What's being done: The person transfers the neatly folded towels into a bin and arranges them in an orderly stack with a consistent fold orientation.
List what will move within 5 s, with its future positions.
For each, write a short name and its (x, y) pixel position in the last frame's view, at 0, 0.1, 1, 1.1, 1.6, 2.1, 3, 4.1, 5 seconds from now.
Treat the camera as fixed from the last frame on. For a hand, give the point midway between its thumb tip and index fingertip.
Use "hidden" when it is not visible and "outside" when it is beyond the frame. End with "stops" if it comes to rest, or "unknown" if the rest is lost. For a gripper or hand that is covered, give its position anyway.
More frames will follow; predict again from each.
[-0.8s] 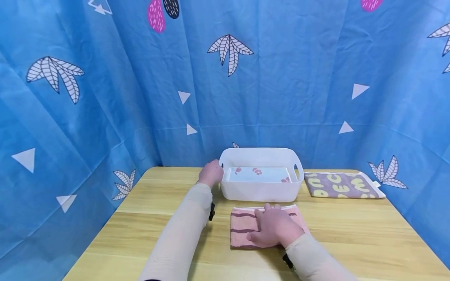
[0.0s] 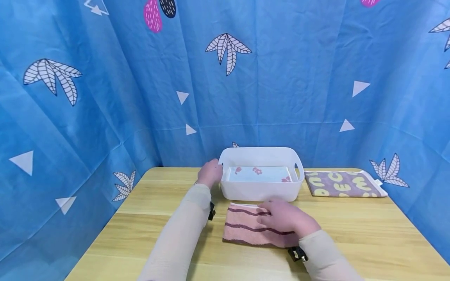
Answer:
pink towel with wavy stripes: (262, 225) (263, 225) (263, 225) (263, 225) (263, 226) (263, 226) (262, 217) (257, 188) (256, 162)
left hand: (216, 166) (216, 165) (223, 204) (224, 211) (226, 227) (225, 228) (222, 218) (219, 186) (221, 161)
right hand: (256, 216) (260, 213) (295, 218) (295, 220) (294, 226) (294, 227) (292, 216) (290, 186) (288, 160)

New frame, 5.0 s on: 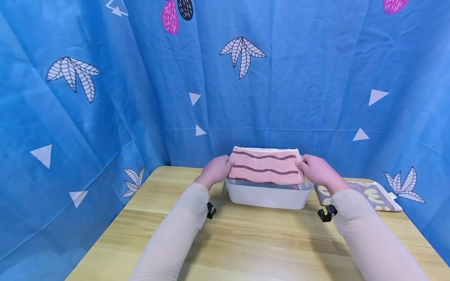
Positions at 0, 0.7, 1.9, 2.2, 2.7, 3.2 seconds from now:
pink towel with wavy stripes: (265, 166) (266, 167) (269, 178) stops

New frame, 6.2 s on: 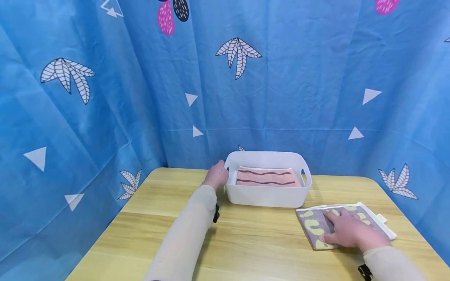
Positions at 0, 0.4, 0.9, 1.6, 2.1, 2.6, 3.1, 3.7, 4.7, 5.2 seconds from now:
purple towel with yellow letters: hidden (329, 230) (296, 232) (268, 234) (268, 234) (268, 234) (268, 234) (267, 234) stops
left hand: (221, 167) (221, 167) (221, 167) (222, 168) (223, 169) (221, 178) (223, 206) (228, 231) (226, 236) (223, 233)

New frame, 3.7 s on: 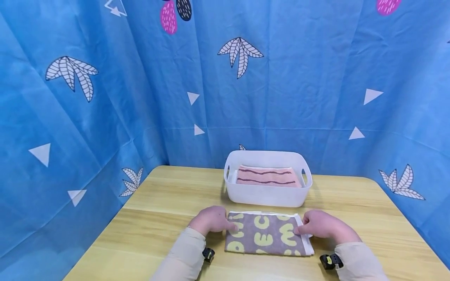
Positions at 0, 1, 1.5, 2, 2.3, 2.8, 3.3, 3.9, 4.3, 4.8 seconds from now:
purple towel with yellow letters: (267, 233) (266, 232) (265, 231) (265, 225) (265, 221) (264, 211) (264, 202) (267, 185) (267, 173) (267, 168)
left hand: (228, 229) (226, 234) (224, 231) (224, 225) (223, 220) (221, 210) (222, 197) (226, 183) (228, 172) (231, 162)
right hand: (299, 232) (298, 233) (298, 235) (294, 227) (296, 222) (294, 212) (296, 201) (298, 183) (294, 171) (293, 167)

